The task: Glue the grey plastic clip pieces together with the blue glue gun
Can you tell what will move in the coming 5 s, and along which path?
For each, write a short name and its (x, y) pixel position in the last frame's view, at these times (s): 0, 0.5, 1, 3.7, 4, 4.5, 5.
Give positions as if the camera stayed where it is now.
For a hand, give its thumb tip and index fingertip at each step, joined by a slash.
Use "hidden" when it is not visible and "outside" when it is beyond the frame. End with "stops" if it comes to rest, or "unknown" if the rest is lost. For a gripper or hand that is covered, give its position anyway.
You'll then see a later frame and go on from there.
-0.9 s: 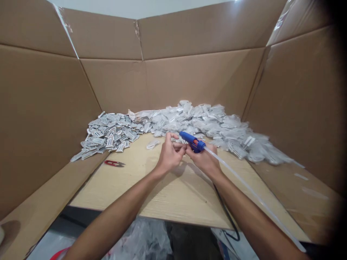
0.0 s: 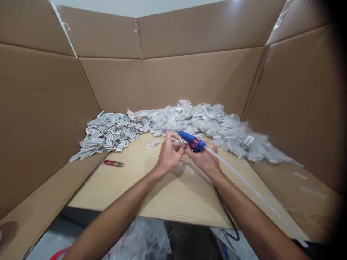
blue glue gun: (192, 142) (197, 140) (200, 137) (209, 137) (212, 135) (212, 135) (208, 137)
grey plastic clip piece: (178, 140) (181, 139) (185, 147) hidden hidden hidden hidden
left hand: (189, 144)/(178, 140) (190, 142)/(175, 138) (190, 142)/(188, 143) (174, 160)/(179, 161) (186, 152)/(189, 149) (179, 145)/(181, 144) (197, 156)/(191, 150)
right hand: (187, 145)/(191, 150) (189, 143)/(191, 146) (189, 139)/(190, 145) (196, 137)/(198, 139) (198, 135)/(201, 140) (196, 137)/(200, 138) (194, 138)/(197, 140)

